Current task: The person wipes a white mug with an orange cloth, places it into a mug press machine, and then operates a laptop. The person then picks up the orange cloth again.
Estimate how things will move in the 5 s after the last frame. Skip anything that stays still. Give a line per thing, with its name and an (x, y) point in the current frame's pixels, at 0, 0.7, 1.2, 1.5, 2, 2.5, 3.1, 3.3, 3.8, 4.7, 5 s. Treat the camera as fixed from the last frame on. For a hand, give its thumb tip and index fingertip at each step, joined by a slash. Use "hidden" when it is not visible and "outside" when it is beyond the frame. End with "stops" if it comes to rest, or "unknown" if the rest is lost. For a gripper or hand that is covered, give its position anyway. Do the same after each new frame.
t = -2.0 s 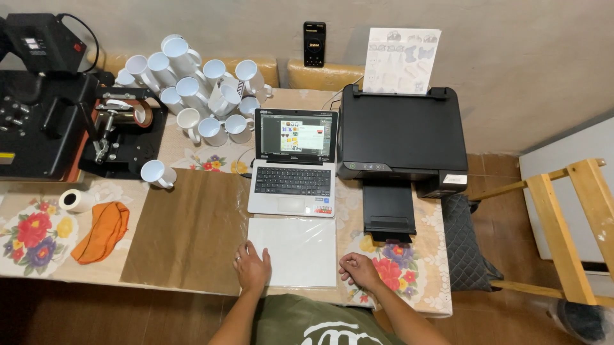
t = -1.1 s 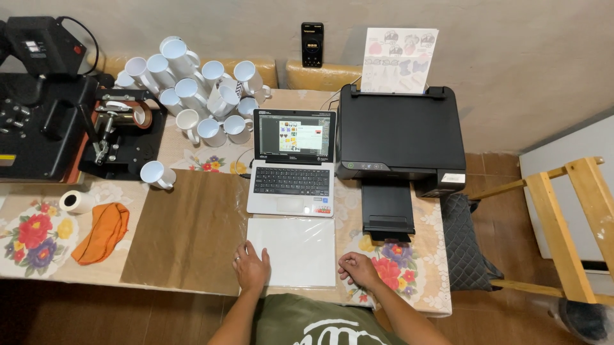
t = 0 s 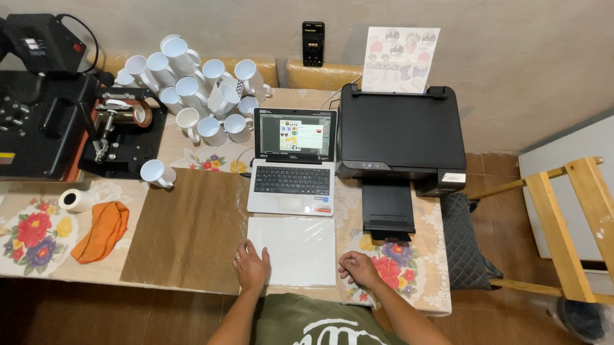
orange cloth: (103, 232) (103, 232) (103, 232) (103, 232) (103, 232) (103, 232) (103, 232) (103, 232) (103, 232) (104, 222) (108, 217)
left hand: (265, 247)/(247, 239) (265, 247)/(249, 239) (262, 245)/(250, 238) (248, 245)/(245, 239) (180, 252)/(174, 244) (176, 261)/(161, 248) (176, 261)/(161, 249) (176, 257)/(158, 241) (166, 251)/(154, 236) (123, 235)/(106, 222) (120, 225)/(114, 229)
right hand: (339, 260)/(339, 262) (338, 259)/(339, 262) (335, 251)/(337, 255) (319, 248)/(322, 248) (242, 276)/(245, 268) (228, 291)/(229, 257) (226, 284)/(230, 256) (223, 277)/(228, 250) (207, 261)/(224, 238) (186, 267)/(190, 271) (180, 258)/(179, 258)

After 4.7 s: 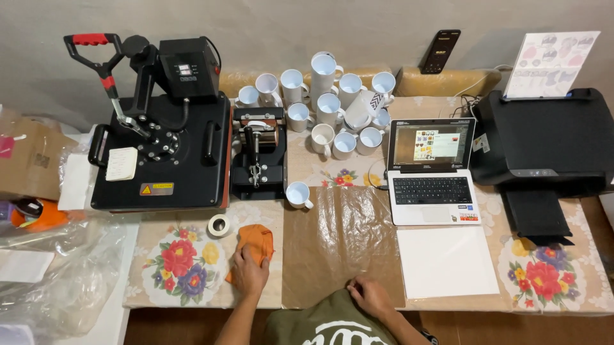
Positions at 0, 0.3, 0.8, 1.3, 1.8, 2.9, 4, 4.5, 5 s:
orange cloth: (253, 246) (256, 241) (318, 243) (269, 254) (265, 264) (265, 246) (266, 240) (270, 237) (272, 237)
left hand: (267, 257)/(248, 245) (263, 248)/(254, 252) (317, 266)/(311, 250) (273, 275)/(252, 233) (257, 271)/(266, 232) (278, 281)/(262, 206) (279, 280)/(277, 222) (273, 247)/(278, 233) (272, 250)/(277, 239)
right hand: (348, 286)/(350, 290) (343, 278)/(340, 278) (329, 265)/(318, 233) (284, 266)/(281, 245) (271, 266)/(273, 229) (271, 233)/(262, 237) (269, 239)/(272, 220) (272, 237)/(276, 218) (275, 236)/(286, 224)

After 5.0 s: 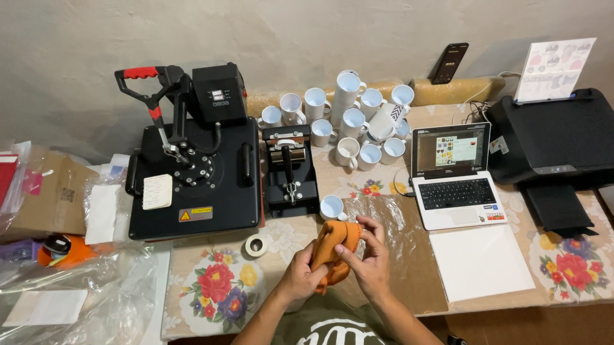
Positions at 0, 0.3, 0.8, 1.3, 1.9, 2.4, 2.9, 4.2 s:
orange cloth: (336, 250) (344, 257) (344, 254) (343, 255) (345, 259) stops
left hand: (329, 263)/(333, 252) (336, 274)/(335, 272) (334, 267)/(338, 262) (334, 266)/(342, 256) (337, 272)/(340, 267) (338, 271)/(343, 262) (339, 274)/(341, 267) (340, 279)/(332, 274)
right hand: (337, 249)/(343, 236) (334, 258)/(331, 239) (339, 247)/(339, 250) (343, 253)/(359, 242) (340, 251)/(337, 240) stops

